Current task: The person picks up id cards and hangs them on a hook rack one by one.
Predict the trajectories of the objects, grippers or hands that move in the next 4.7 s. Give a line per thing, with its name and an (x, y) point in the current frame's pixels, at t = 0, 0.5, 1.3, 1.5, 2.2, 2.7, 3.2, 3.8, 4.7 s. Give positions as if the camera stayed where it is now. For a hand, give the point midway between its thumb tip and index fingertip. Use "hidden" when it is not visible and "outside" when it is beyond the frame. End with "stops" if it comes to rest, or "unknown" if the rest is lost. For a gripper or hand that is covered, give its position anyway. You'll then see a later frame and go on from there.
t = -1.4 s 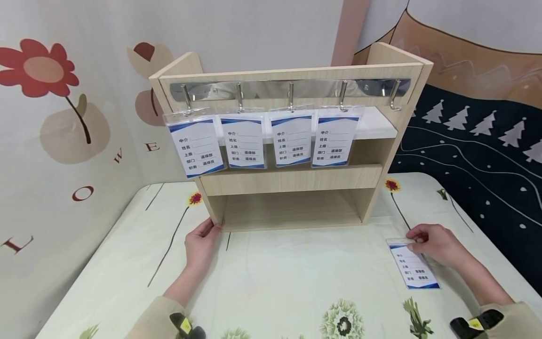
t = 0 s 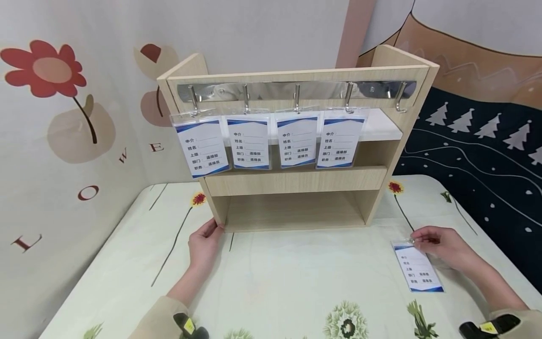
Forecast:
blue and white ID card in clear sleeve: (418, 267) (408, 259) (403, 246) (403, 241) (413, 213) (410, 203) (408, 201) (406, 171) (397, 146)
right hand: (407, 242) (401, 232) (404, 217) (405, 212) (421, 184) (416, 174) (414, 173) (420, 142) (418, 113)

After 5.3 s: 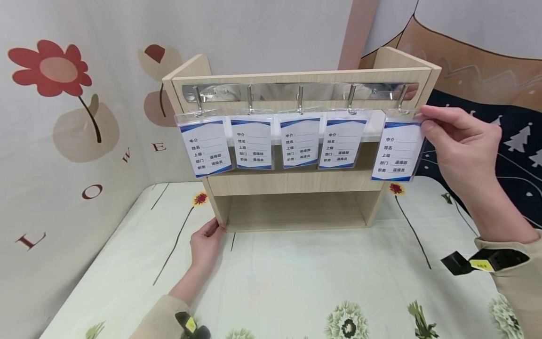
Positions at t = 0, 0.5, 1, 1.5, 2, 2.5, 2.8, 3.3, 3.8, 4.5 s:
blue and white ID card in clear sleeve: (398, 148) (399, 147) (395, 147) (398, 148) (399, 148) (393, 145) (391, 141) (391, 138) (386, 136) (387, 136)
right hand: (417, 114) (417, 111) (411, 112) (413, 112) (413, 111) (410, 112) (408, 112) (408, 112) (413, 114) (413, 166)

